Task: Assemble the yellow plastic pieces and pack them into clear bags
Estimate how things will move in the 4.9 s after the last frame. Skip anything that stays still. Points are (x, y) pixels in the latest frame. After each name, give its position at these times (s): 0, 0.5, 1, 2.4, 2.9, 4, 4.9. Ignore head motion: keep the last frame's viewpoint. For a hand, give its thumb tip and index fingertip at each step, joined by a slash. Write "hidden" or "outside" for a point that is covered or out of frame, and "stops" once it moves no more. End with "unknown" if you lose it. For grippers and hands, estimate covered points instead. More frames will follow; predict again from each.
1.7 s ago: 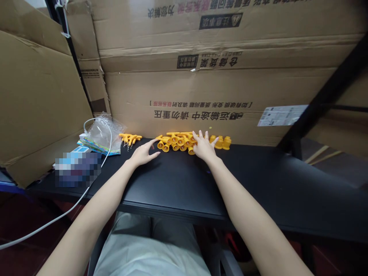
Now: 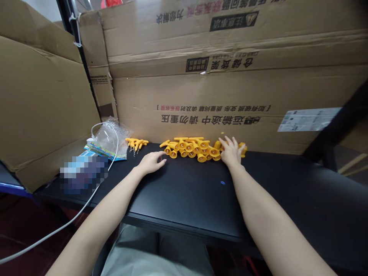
yellow T-handle with metal spiral: (142, 143) (142, 143) (142, 143) (147, 147) (155, 159) (158, 155) (160, 151)
yellow plastic sleeve: (226, 147) (226, 146) (235, 147) (228, 151) (229, 150) (202, 144) (177, 153)
left hand: (165, 161)/(168, 155) (165, 161)/(167, 158) (162, 158)/(163, 156) (153, 146)/(152, 149) (158, 162)/(158, 159) (155, 158)/(157, 155) (160, 154)/(162, 151)
right hand: (224, 149)/(218, 140) (221, 148)/(222, 147) (230, 148)/(235, 145) (223, 154)/(230, 153) (222, 154)/(228, 151) (201, 147)/(200, 141) (181, 157)/(176, 151)

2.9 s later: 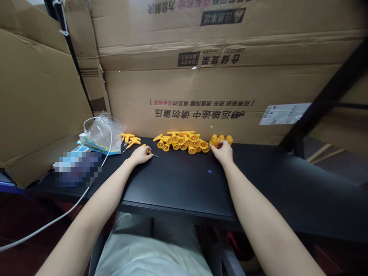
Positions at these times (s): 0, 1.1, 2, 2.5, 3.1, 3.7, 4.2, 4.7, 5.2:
yellow T-handle with metal spiral: (148, 152) (151, 148) (153, 144) stops
yellow plastic sleeve: (216, 142) (191, 136) (169, 145) (171, 145) (172, 145) (173, 145) (171, 143) stops
left hand: (152, 155)/(151, 152) (149, 151)/(150, 149) (154, 148)/(155, 144) (154, 150)/(155, 146) (155, 150)/(156, 146) (156, 150)/(157, 145) (158, 149)/(155, 144) stops
right hand: (211, 145)/(216, 143) (192, 140)/(190, 134) (173, 149)/(168, 144) (173, 147)/(169, 142) (176, 140)/(180, 149) (177, 136)/(180, 150) (175, 146)/(173, 139) (174, 141)/(173, 145) (174, 145)/(171, 141)

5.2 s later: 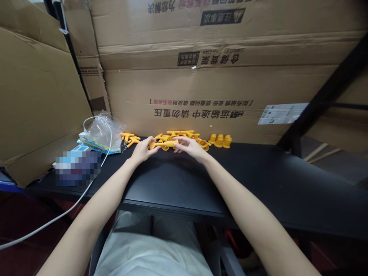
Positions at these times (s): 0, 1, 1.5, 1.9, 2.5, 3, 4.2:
yellow T-handle with metal spiral: (154, 145) (154, 146) (166, 137) (172, 134) (179, 131) (180, 131) hidden
yellow plastic sleeve: (170, 143) (170, 144) (182, 137) (184, 135) (187, 133) (184, 137) hidden
yellow plastic sleeve: (213, 139) (213, 139) (213, 139) hidden hidden hidden (219, 122)
left hand: (159, 147)/(156, 144) (159, 149)/(156, 145) (158, 144)/(152, 130) (158, 146)/(156, 135) (158, 146)/(157, 137) (157, 149)/(159, 145) (157, 151)/(159, 152)
right hand: (173, 144)/(171, 140) (173, 140)/(171, 145) (184, 132)/(187, 131) unknown

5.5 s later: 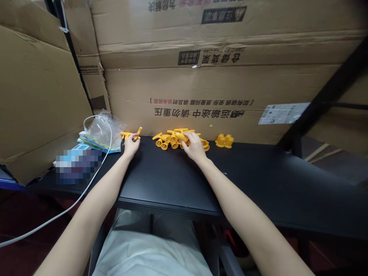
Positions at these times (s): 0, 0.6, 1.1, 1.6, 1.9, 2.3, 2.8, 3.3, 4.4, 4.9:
yellow T-handle with metal spiral: hidden (144, 133) (151, 144) stops
yellow plastic sleeve: (181, 136) (171, 140) (169, 145) stops
right hand: (182, 141)/(181, 135) (173, 145)/(169, 138) (171, 149)/(167, 143) (172, 148)/(168, 142) (172, 148)/(168, 142) (170, 148)/(164, 142) (171, 148)/(165, 142) (170, 149)/(169, 140) (175, 135)/(172, 150) (172, 138)/(175, 147)

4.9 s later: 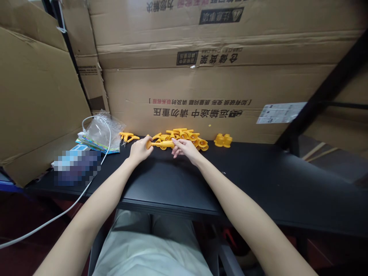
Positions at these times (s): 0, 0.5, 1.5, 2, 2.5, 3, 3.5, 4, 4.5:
yellow T-handle with metal spiral: (151, 144) (151, 143) (151, 144) (168, 123) (171, 123) (172, 131) hidden hidden hidden
yellow plastic sleeve: (167, 143) (166, 143) (166, 144) (183, 128) (175, 133) (171, 135) (169, 136) hidden hidden
left hand: (151, 147)/(152, 141) (153, 147)/(151, 141) (154, 148)/(152, 142) (154, 143)/(147, 128) (144, 140)/(141, 130) (142, 141)/(140, 130) (148, 147)/(149, 139) (155, 147)/(155, 140) (163, 140)/(162, 136)
right hand: (170, 138)/(174, 147) (169, 145)/(168, 137) (169, 141)/(169, 145) (185, 126)/(188, 129) (176, 135)/(174, 128) (171, 137)/(168, 133) (169, 139)/(168, 134) stops

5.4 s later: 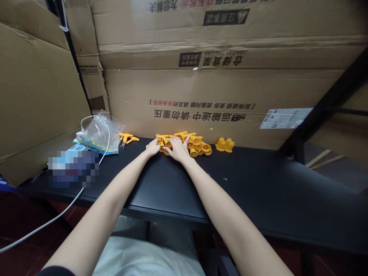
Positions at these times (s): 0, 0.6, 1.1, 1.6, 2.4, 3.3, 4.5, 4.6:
yellow T-handle with metal spiral: (133, 139) (134, 139) (135, 136) (135, 134) (143, 149) (147, 142) (148, 146) (149, 146)
yellow plastic sleeve: (221, 145) (221, 145) (221, 145) (221, 145) (221, 143) (217, 129) (173, 142) (172, 143)
left hand: (160, 146)/(162, 140) (138, 143)/(137, 138) (133, 138)/(133, 133) (137, 134)/(134, 132) (141, 148)/(144, 141) (148, 146)/(147, 141) (148, 149)/(150, 144) (148, 149)/(150, 144)
right hand: (165, 145)/(166, 141) (166, 144)/(167, 137) (167, 143)/(167, 136) (185, 133)/(185, 127) (217, 146)/(215, 143) (210, 133)/(211, 129) (180, 146)/(175, 138) (179, 146)/(176, 138)

